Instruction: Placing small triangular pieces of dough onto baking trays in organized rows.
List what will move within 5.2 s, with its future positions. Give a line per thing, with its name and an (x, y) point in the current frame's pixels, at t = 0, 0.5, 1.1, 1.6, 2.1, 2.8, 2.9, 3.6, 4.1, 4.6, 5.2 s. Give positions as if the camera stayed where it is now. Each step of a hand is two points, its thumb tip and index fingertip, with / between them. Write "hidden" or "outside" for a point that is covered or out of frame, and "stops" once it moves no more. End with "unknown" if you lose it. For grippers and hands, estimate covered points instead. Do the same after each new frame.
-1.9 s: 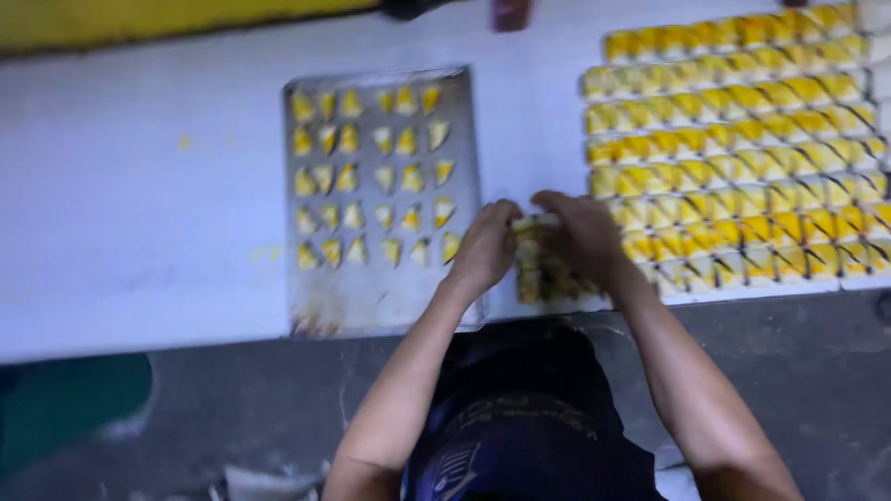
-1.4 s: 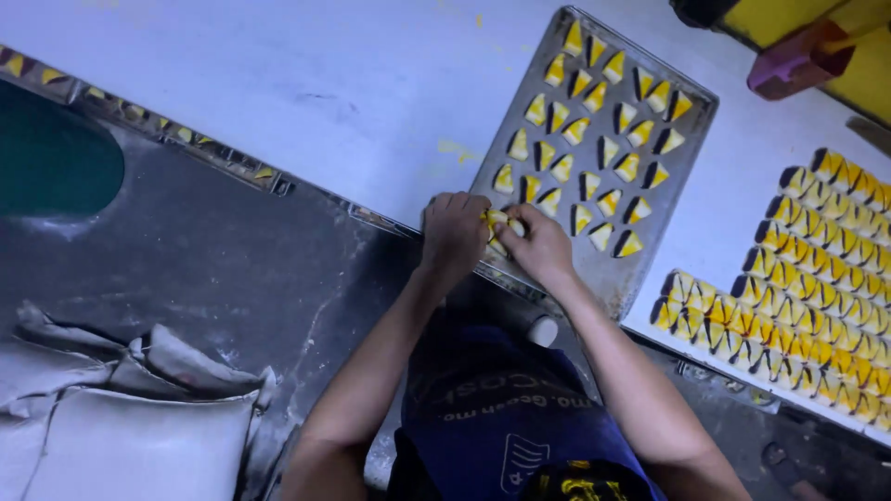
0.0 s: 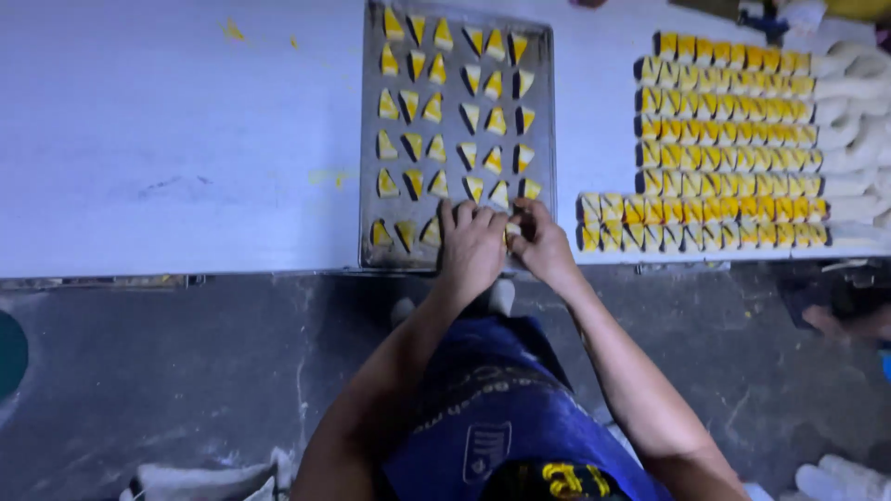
metal baking tray: (458, 139) (455, 144) (470, 153) (402, 173) (213, 176) (213, 173) (213, 173) (223, 166) stops
bunch of yellow dough triangles: (462, 234) (438, 240) (458, 233) (394, 256) (202, 271) (197, 272) (197, 272) (206, 273) stops
bunch of yellow dough triangles: (611, 209) (611, 209) (611, 209) (611, 209) (611, 209) (611, 209) (611, 209) (637, 213) (604, 211) (603, 185) (404, 35)
left hand: (502, 248)/(502, 224) (410, 212)/(404, 193) (356, 199)/(360, 209) (274, 261)/(277, 249) (191, 309)/(205, 300) unknown
right hand: (507, 241)/(512, 207) (552, 239)/(555, 225) (557, 231)/(554, 228) (507, 217)/(505, 227) (400, 293)/(389, 285) (482, 293)/(475, 290) (498, 292)/(490, 289) (656, 211)/(659, 197) (632, 214)/(626, 190) (604, 191)/(600, 162) (403, 27)/(404, 25)

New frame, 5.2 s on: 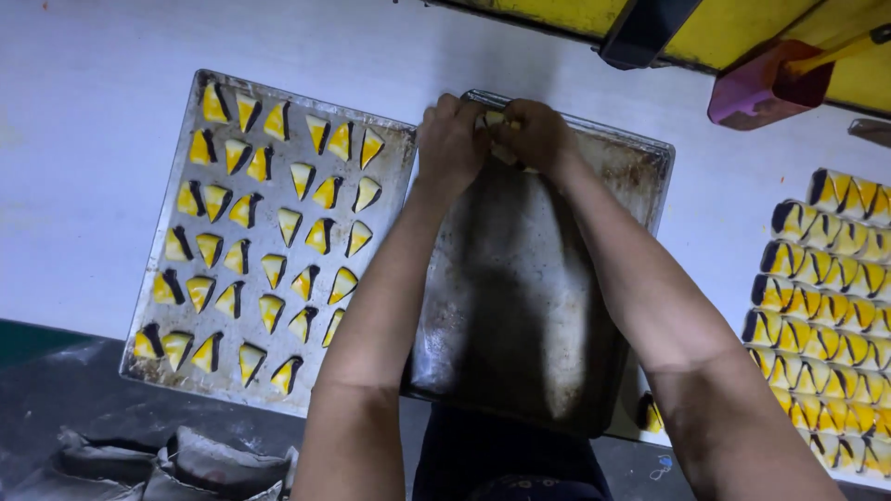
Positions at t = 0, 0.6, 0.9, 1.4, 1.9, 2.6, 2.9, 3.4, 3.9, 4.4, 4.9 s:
bunch of yellow dough triangles: (497, 128) (538, 145) (567, 155) (574, 157) (554, 157) stops
bunch of yellow dough triangles: (657, 415) (657, 415) (657, 415) (657, 415) (657, 415) (707, 425) (713, 424) (682, 432) (566, 300) (495, 193) (488, 197)
left hand: (482, 131)/(481, 112) (521, 137)/(529, 123) (545, 144)/(544, 133) (593, 153)/(593, 144) (618, 157)/(616, 138) (713, 410)/(729, 382) (726, 451)/(745, 425) (688, 441)/(696, 430) (555, 300)/(555, 278) (469, 187)/(467, 171) (470, 183)/(474, 171)
right hand: (496, 128)/(499, 121) (541, 138)/(541, 123) (568, 164)/(562, 139) (609, 160)/(622, 115) (633, 166)/(633, 153) (762, 445)/(763, 429) (749, 440)/(757, 424) (703, 450)/(710, 425) (563, 307)/(563, 281) (496, 197)/(495, 184) (498, 189)/(495, 173)

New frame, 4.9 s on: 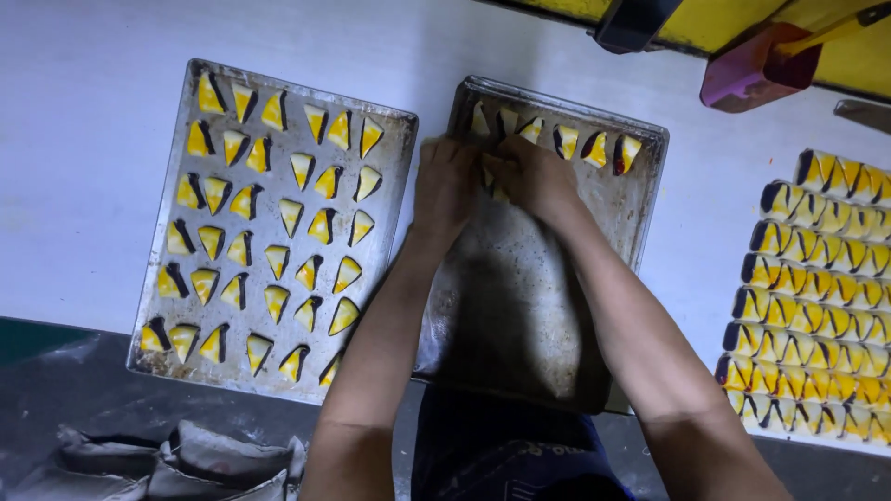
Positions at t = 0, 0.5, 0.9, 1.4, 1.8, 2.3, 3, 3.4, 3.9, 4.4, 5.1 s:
stack of stained metal baking trays: (536, 246) (536, 246) (536, 246) (536, 246) (536, 246) (544, 253) (570, 254) (617, 286) (614, 274) stops
bunch of yellow dough triangles: (493, 177) (530, 162) (551, 176) (554, 187) (539, 187) (621, 210) stops
bunch of yellow dough triangles: (835, 174) (835, 174) (835, 174) (835, 174) (835, 174) (835, 174) (835, 174) (835, 174) (835, 174) (867, 178) (838, 179)
left hand: (475, 162)/(479, 151) (508, 177)/(504, 159) (543, 182)/(538, 163) (593, 193)/(603, 175) (602, 193)/(605, 178) (443, 240)/(431, 235) (499, 251)/(479, 246) (554, 286)/(528, 273) (682, 289)/(672, 266) (846, 184)/outside (841, 182)/(866, 167)
right hand: (503, 169)/(499, 153) (529, 174)/(536, 159) (557, 198)/(561, 168) (601, 198)/(616, 161) (630, 198)/(631, 184) (613, 386)/(631, 358) (649, 385)/(662, 358) (696, 397)/(711, 383) (827, 325)/(829, 314) outside (874, 194)/(876, 170)

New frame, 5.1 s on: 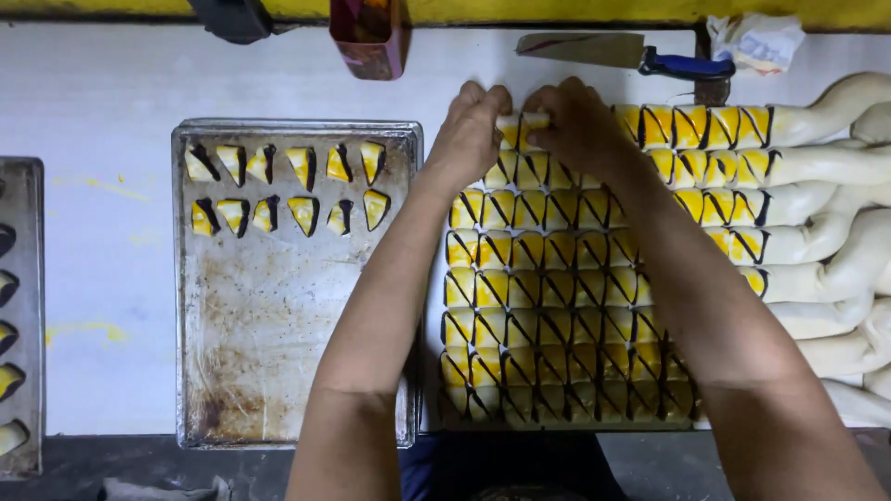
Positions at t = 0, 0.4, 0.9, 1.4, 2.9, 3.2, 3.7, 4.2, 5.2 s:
bunch of yellow dough triangles: (522, 131) (468, 168) (226, 266) (265, 267) (283, 267) (289, 263) stops
bunch of yellow dough triangles: (512, 170) (512, 170) (512, 170) (512, 170) (512, 170) (512, 170) (528, 173) (476, 184) (242, 317)
left hand: (484, 138)/(505, 115) (432, 188)/(432, 139) (179, 287)/(170, 265) (208, 279)/(215, 263) (319, 276)/(307, 270) (434, 224)/(432, 198) (512, 188)/(525, 157) (451, 195)/(457, 163) (202, 342)/(203, 322)
right hand: (532, 143)/(529, 115) (464, 198)/(446, 157) (187, 287)/(205, 264) (219, 287)/(229, 262) (406, 243)/(403, 254) (522, 207)/(528, 208) (552, 155)/(551, 147) (482, 184)/(481, 156) (217, 347)/(229, 323)

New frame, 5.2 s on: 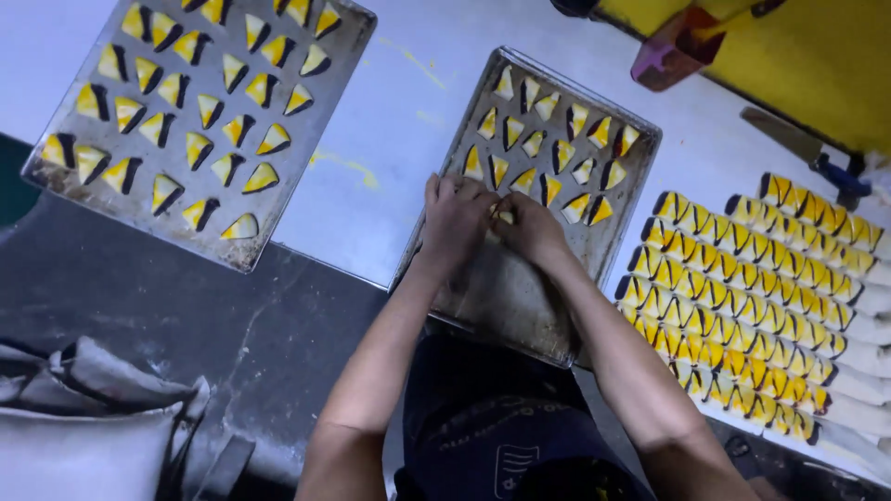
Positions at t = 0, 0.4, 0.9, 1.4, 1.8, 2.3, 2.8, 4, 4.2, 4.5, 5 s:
bunch of yellow dough triangles: (501, 216) (525, 237) (540, 245) (528, 234) stops
bunch of yellow dough triangles: (691, 217) (691, 217) (691, 217) (691, 217) (691, 217) (706, 235) (680, 226) (495, 259) (503, 267) (520, 276) (524, 278)
left hand: (485, 219)/(491, 204) (510, 227)/(517, 213) (551, 240)/(563, 232) (568, 249)/(572, 242) (677, 249)/(694, 228) (721, 240)/(756, 226) (689, 220)/(709, 207) (475, 265)/(478, 248) (494, 263)/(491, 254) (528, 280)/(531, 267) (553, 292)/(551, 278)
right hand: (492, 228)/(499, 215) (526, 243)/(529, 222) (569, 262)/(582, 224) (595, 261)/(595, 252) (713, 259)/(711, 258) (750, 235)/(755, 230) (697, 232)/(716, 213) (487, 273)/(492, 252) (499, 277)/(503, 254) (531, 293)/(540, 255) (569, 297)/(577, 280)

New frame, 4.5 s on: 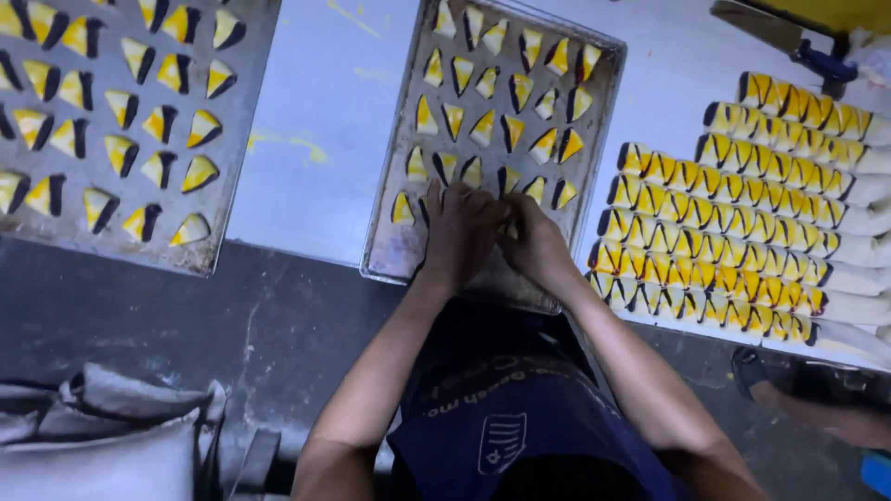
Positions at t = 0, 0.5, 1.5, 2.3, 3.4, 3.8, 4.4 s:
bunch of yellow dough triangles: (490, 221) (496, 223) (471, 219) stops
bunch of yellow dough triangles: (657, 168) (657, 168) (685, 176) (664, 170) (437, 262) (466, 273) (470, 270)
left hand: (496, 224)/(497, 210) (525, 232)/(521, 218) (693, 182)/(702, 164) (661, 176)/(683, 151) (419, 253)/(416, 246) (452, 265)/(455, 256) (513, 282)/(512, 273)
right hand: (499, 238)/(503, 196) (542, 234)/(548, 215) (716, 172)/(721, 167) (672, 189)/(692, 151) (427, 274)/(435, 251) (468, 282)/(470, 254) (531, 292)/(533, 265)

